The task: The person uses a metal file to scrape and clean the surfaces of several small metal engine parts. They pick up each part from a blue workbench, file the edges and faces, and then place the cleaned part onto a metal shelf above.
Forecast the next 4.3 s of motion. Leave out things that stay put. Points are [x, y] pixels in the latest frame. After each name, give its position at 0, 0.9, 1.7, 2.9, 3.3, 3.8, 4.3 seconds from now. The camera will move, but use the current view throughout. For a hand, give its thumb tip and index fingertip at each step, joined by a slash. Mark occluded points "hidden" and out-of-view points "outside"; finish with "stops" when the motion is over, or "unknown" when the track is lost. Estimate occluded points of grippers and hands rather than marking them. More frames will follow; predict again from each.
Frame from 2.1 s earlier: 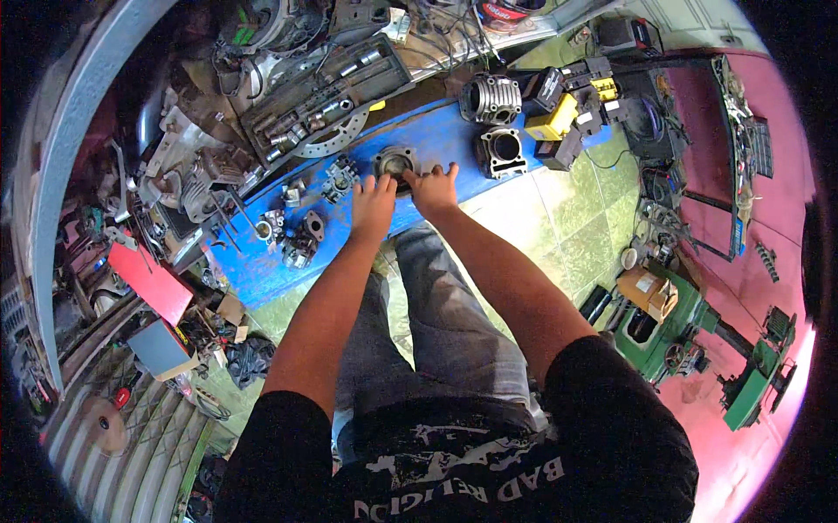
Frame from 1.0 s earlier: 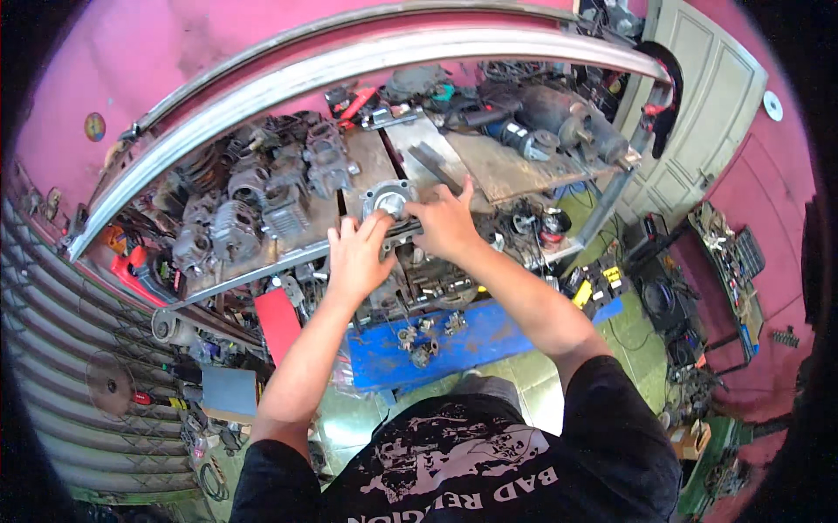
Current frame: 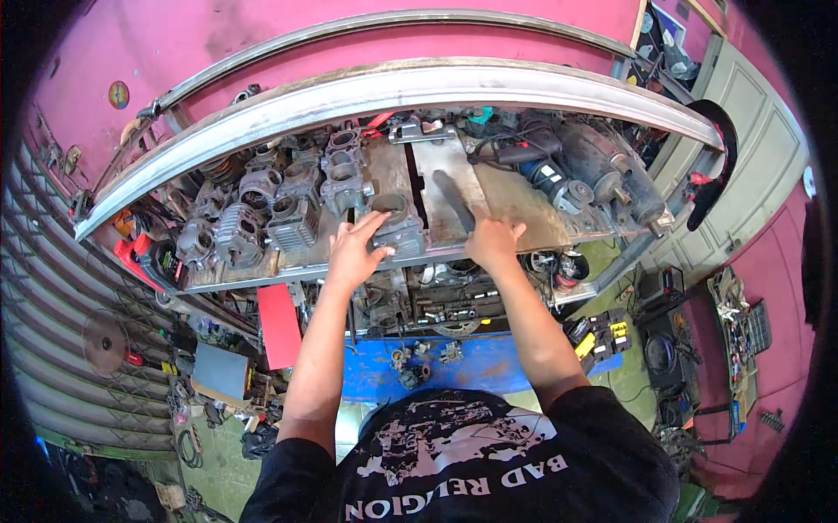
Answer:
dark file-like wire brush: [457, 204] [416, 200] [416, 225] [424, 213] [424, 205] [435, 208] [439, 208]
left hand: [391, 254]/[385, 216] [393, 237]/[381, 202] [390, 237]/[379, 201] [385, 225]/[386, 189] [405, 219]/[376, 195] [403, 231]/[399, 191] [419, 226]/[387, 203]
right hand: [476, 238]/[478, 211] [409, 249]/[420, 220] [418, 266]/[419, 232] [427, 254]/[429, 225] [433, 246]/[435, 216] [438, 246]/[442, 213] [446, 243]/[444, 210]

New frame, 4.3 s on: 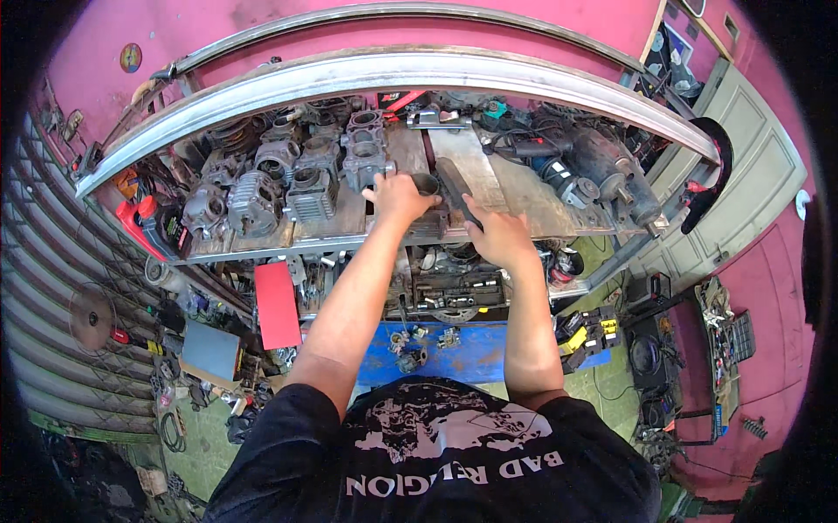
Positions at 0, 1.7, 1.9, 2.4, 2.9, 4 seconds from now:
finned metal engine cylinder block: [422, 204] [417, 207] [421, 207] [422, 205] [427, 204] [399, 199]
dark file-like wire brush: [458, 192] [453, 186] [463, 199] [459, 191] [451, 182] [431, 204]
left hand: [440, 207]/[408, 182] [387, 204]/[427, 179] [396, 203]/[408, 169] [417, 227]/[417, 201] [421, 231]/[412, 182] [403, 226]/[388, 176]
right hand: [467, 224]/[466, 193] [467, 216]/[463, 187] [470, 229]/[469, 201] [465, 221]/[466, 191] [467, 216]/[463, 189] [437, 253]/[439, 220]

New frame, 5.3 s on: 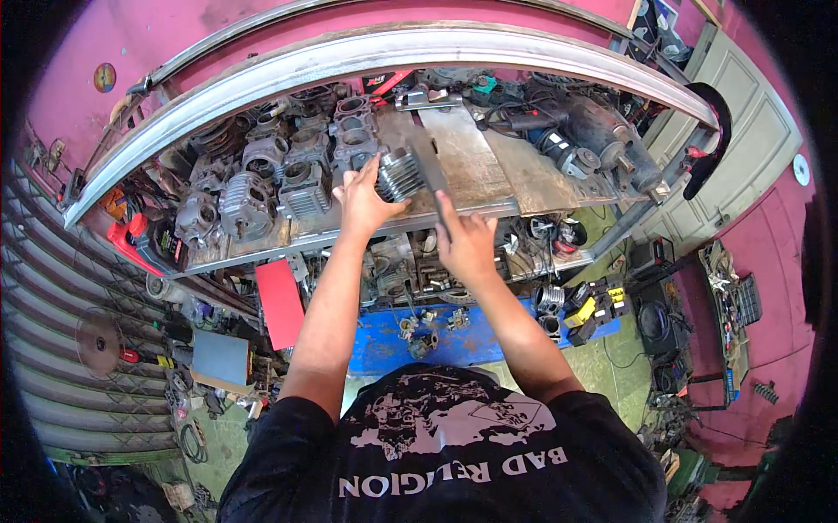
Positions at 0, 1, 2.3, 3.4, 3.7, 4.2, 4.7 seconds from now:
finned metal engine cylinder block: [399, 175] [398, 172] [407, 174] [415, 177] [412, 175] [427, 173] [408, 179]
dark file-like wire brush: [432, 177] [442, 167] [447, 173] [402, 190] [455, 176] [453, 181] [406, 180]
left hand: [405, 207]/[378, 154] [402, 204]/[373, 157] [412, 202]/[383, 155] [414, 205]/[386, 156] [412, 205]/[388, 154] [419, 204]/[410, 150] [397, 206]/[373, 164]
right hand: [438, 228]/[438, 192] [452, 215]/[450, 179] [454, 226]/[452, 185] [422, 244]/[421, 204] [455, 224]/[462, 188] [454, 230]/[460, 193] [428, 230]/[421, 193]

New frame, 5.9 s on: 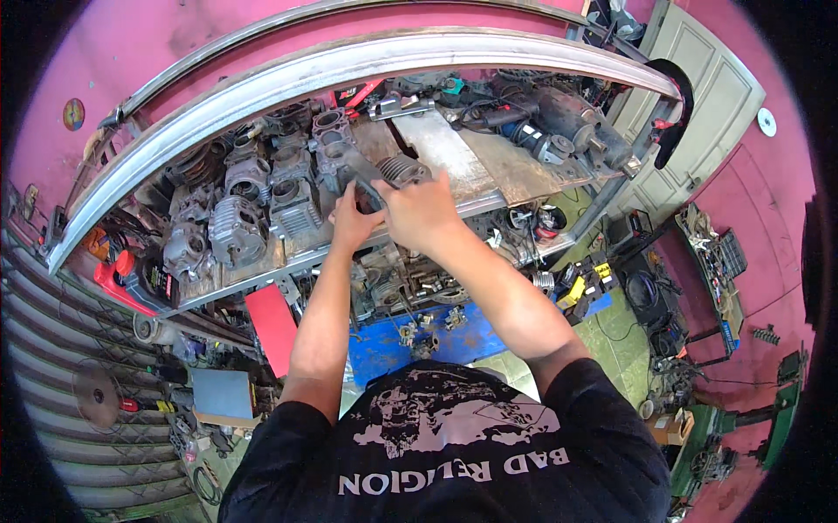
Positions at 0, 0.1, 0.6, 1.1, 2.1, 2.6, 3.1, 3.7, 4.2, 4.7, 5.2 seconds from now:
finned metal engine cylinder block: [392, 180] [392, 185] [399, 185] [434, 162] [413, 177] [416, 176] [415, 176] [410, 179] stops
dark file-like wire brush: [367, 177] [373, 184] [428, 178] [467, 143] [444, 160] [448, 153] [466, 186] [432, 201] [430, 197] [454, 154] [457, 159]
left hand: [390, 213]/[356, 181] [389, 215]/[357, 182] [405, 215]/[379, 176] [435, 188]/[411, 141] [417, 190]/[386, 160] [417, 190]/[390, 162] [412, 179]/[398, 171] [380, 173]/[383, 174] [382, 173]/[385, 172] [379, 186]/[379, 193] [387, 184]/[377, 195]
right hand: [393, 212]/[385, 184] [395, 218]/[389, 188] [441, 212]/[434, 178] [473, 192]/[474, 157] [449, 204]/[445, 175] [457, 197]/[451, 167] [477, 241]/[476, 205] [446, 242]/[450, 212] [440, 243]/[446, 211] [475, 176]/[466, 157] [430, 172]/[421, 134]

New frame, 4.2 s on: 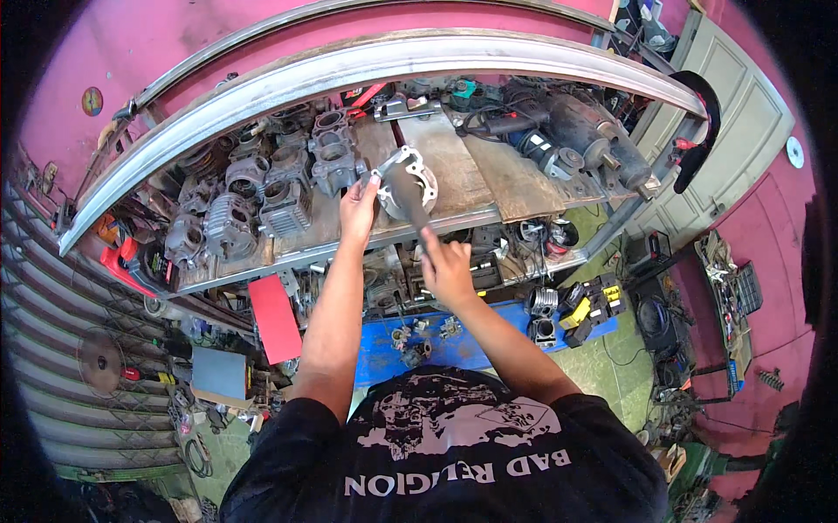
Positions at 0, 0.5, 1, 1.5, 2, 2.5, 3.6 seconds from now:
finned metal engine cylinder block: [405, 184] [396, 186] [400, 187] [388, 193] [343, 210] stops
dark file-like wire brush: [412, 208] [448, 161] [447, 168] [445, 177] stops
left hand: [373, 178]/[378, 176] [369, 190]/[371, 198] [377, 189]/[369, 199] [376, 210]/[354, 176] [335, 256]/[329, 215] [332, 244]/[323, 211] [337, 233]/[326, 208]
right hand: [427, 253]/[433, 222] [472, 185]/[465, 164] [421, 180]/[415, 139] [418, 196]/[399, 165] [380, 238]/[370, 204] [367, 239]/[361, 203] [382, 175]/[374, 158]

